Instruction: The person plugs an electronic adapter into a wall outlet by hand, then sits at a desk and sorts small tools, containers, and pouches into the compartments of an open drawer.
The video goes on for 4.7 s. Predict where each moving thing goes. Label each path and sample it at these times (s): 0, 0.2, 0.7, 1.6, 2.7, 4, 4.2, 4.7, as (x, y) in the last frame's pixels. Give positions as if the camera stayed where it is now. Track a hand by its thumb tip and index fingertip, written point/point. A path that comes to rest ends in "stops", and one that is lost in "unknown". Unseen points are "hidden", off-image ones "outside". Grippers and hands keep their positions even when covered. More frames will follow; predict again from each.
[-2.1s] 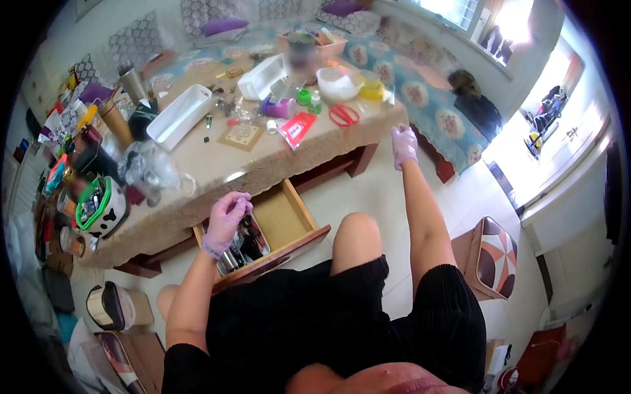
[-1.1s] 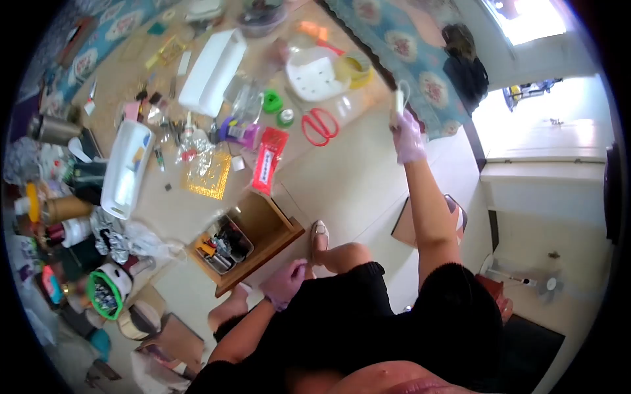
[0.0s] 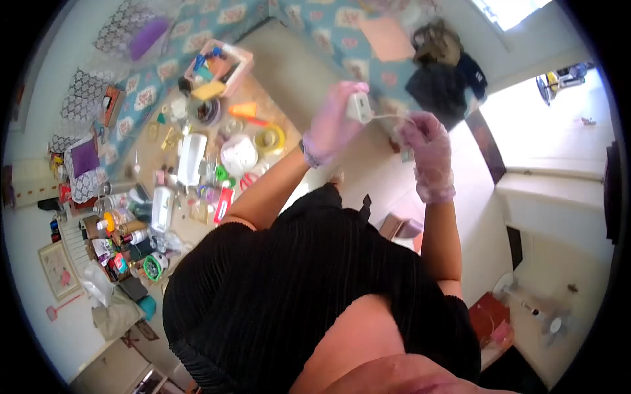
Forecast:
white power bank with short cable: (360, 107) (372, 44) outside outside (371, 44) (569, 141) (571, 152) (536, 98)
left hand: (369, 115)/(365, 90) (386, 62)/(371, 38) outside outside (344, 33)/(361, 27) (561, 127)/(560, 124) (560, 140)/(559, 137) (515, 86)/(503, 68)
right hand: (404, 130)/(402, 118) (424, 91)/(412, 51) (438, 11)/outside (433, 11)/(426, 4) (362, 82)/(361, 57) (548, 146)/(553, 139) (550, 154)/(556, 149) (523, 108)/(528, 88)

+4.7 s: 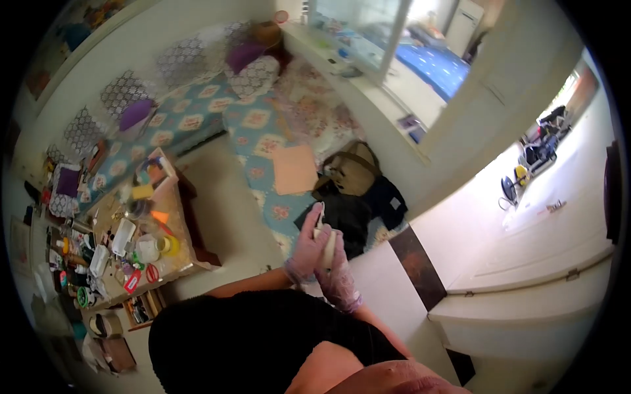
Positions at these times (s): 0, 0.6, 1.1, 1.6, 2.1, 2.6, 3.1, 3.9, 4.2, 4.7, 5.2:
white power bank with short cable: (326, 247) (170, 138) (178, 73) (193, 43) (198, 44) (239, 34) (244, 31) (247, 30) (254, 18) (270, 14) (282, 15)
long white charging cable: hidden (279, 45) (279, 45) (279, 45) (279, 45) (279, 45) (279, 45) (284, 37) (282, 41) (274, 24) (275, 25)
left hand: (326, 230)/(320, 208) (169, 122)/(180, 121) (179, 64)/(185, 64) (195, 37)/(200, 38) (197, 40)/(201, 40) (239, 30)/(241, 33) (244, 27)/(246, 30) (248, 27)/(251, 28) (255, 14)/(259, 14) (271, 8)/(276, 10) (282, 5)/(286, 8)
right hand: (319, 259)/(337, 232) (271, 197)/(278, 202) (264, 115)/(269, 117) (256, 34)/(259, 35) (280, 16)/(283, 19) (306, 17)/(308, 16) (304, 16)/(306, 16) (305, 11)/(307, 12) (300, 27)/(301, 27) (279, 12)/(280, 12) (294, 17)/(295, 18)

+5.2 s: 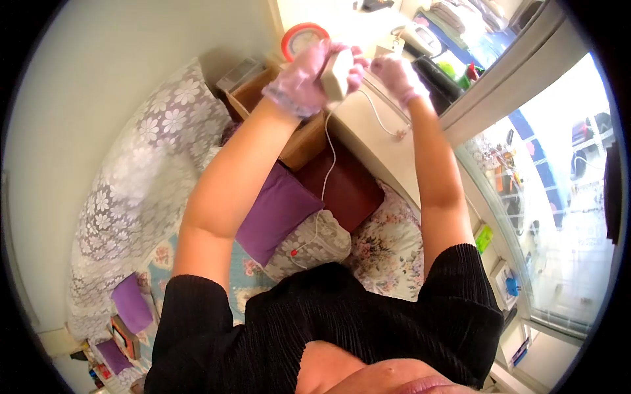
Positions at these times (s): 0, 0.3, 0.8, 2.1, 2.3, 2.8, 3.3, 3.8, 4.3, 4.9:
white power bank with short cable: (337, 74) (376, 50) (380, 60) (385, 87) (387, 89) stops
left hand: (346, 46)/(363, 55) (381, 23)/(386, 31) (389, 35)/(391, 41) (337, 95)/(351, 107) (312, 143)/(328, 150) (274, 200)/(288, 202) (276, 209)/(290, 211) (279, 217)/(289, 217) (283, 219)/(292, 219) (286, 218)/(296, 218)
right hand: (372, 67)/(374, 68) (392, 35)/(392, 34) (391, 41)/(391, 40) (395, 94)/(391, 89) (394, 104)/(394, 101) (403, 90)/(399, 87) (396, 92)/(403, 87) (389, 100)/(405, 83) stops

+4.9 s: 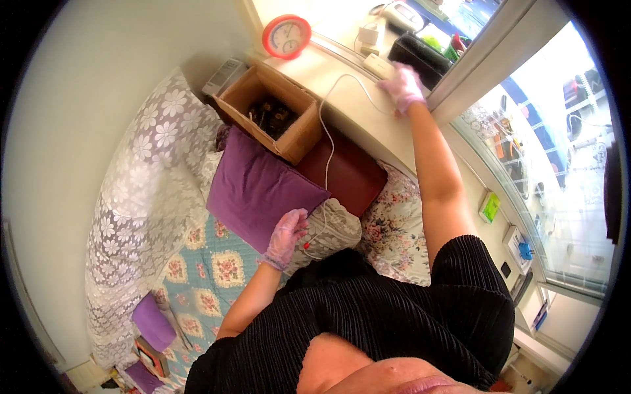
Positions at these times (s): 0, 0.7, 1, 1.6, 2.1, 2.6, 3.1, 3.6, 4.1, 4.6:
white power bank with short cable: (380, 68) (380, 66) (387, 64) (377, 60) (366, 60) (363, 61) (359, 62) (360, 62) (361, 66) (321, 92)
left hand: (294, 213)/(304, 211) (293, 212)/(303, 212) (315, 149)/(326, 148) (368, 59)/(369, 50) (362, 54)/(363, 43) (359, 54)/(359, 44) (358, 54)/(358, 45) (356, 54)/(356, 45) (357, 59)/(358, 50) (300, 83)/(310, 66)
right hand: (380, 83)/(395, 62) (380, 83)/(391, 73) (383, 74)/(393, 71) (376, 70)/(376, 69) (393, 50)/(393, 46) (386, 16)/(385, 13) (380, 21)/(377, 19) (383, 33)/(380, 28) (373, 23)/(370, 19) (373, 151)/(372, 129)

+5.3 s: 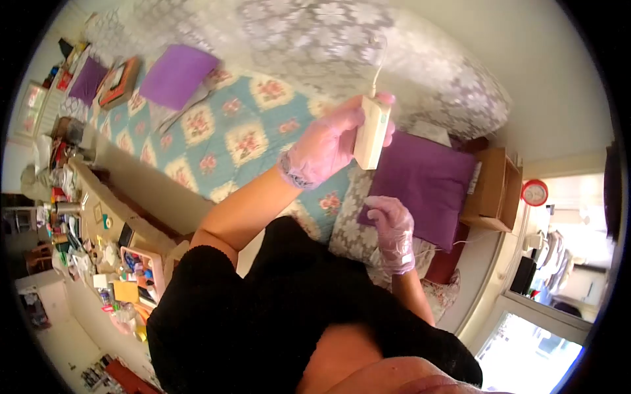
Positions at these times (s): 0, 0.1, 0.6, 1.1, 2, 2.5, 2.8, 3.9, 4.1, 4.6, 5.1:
white power bank with short cable: (372, 132) (336, 122) (378, 76) (422, 170) (440, 235) (497, 260) (522, 246) (517, 223) (519, 228) (518, 233) (519, 234)
left hand: (367, 106)/(393, 101) (310, 86)/(346, 82) (376, 47)/(376, 27) (435, 207)/(460, 89) (451, 269)/(468, 236) (515, 266)/(523, 256) (531, 253)/(533, 244) (516, 227)/(515, 224) (522, 236)/(522, 232) (520, 242)/(524, 227) (506, 257)/(529, 243)
right hand: (378, 212)/(375, 203) (340, 211)/(333, 202) (355, 239)/(357, 225) (328, 293)/(333, 286) (529, 208)/(538, 188) (531, 231)/(531, 227) (550, 245)/(550, 243) (543, 239)/(543, 237) (544, 245)/(544, 243) (544, 245)/(545, 242) (493, 287)/(510, 282)

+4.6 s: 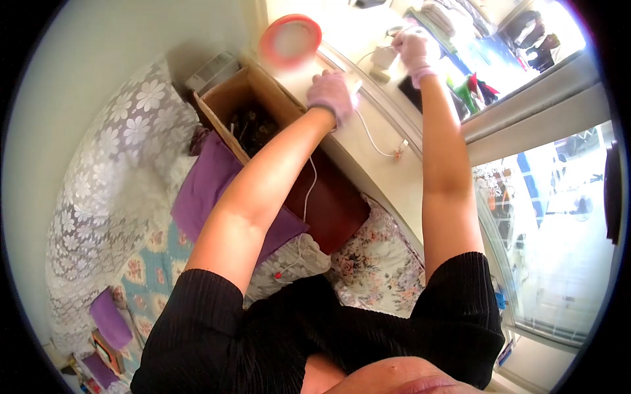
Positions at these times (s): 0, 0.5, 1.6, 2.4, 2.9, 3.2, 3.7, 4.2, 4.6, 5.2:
left hand: (357, 97)/(338, 77) (311, 192)/(292, 144) (197, 349)/(196, 339) outside outside outside outside outside outside outside
right hand: (398, 42)/(395, 36) (379, 205)/(394, 170) (361, 246)/(381, 223) outside outside outside outside outside outside outside

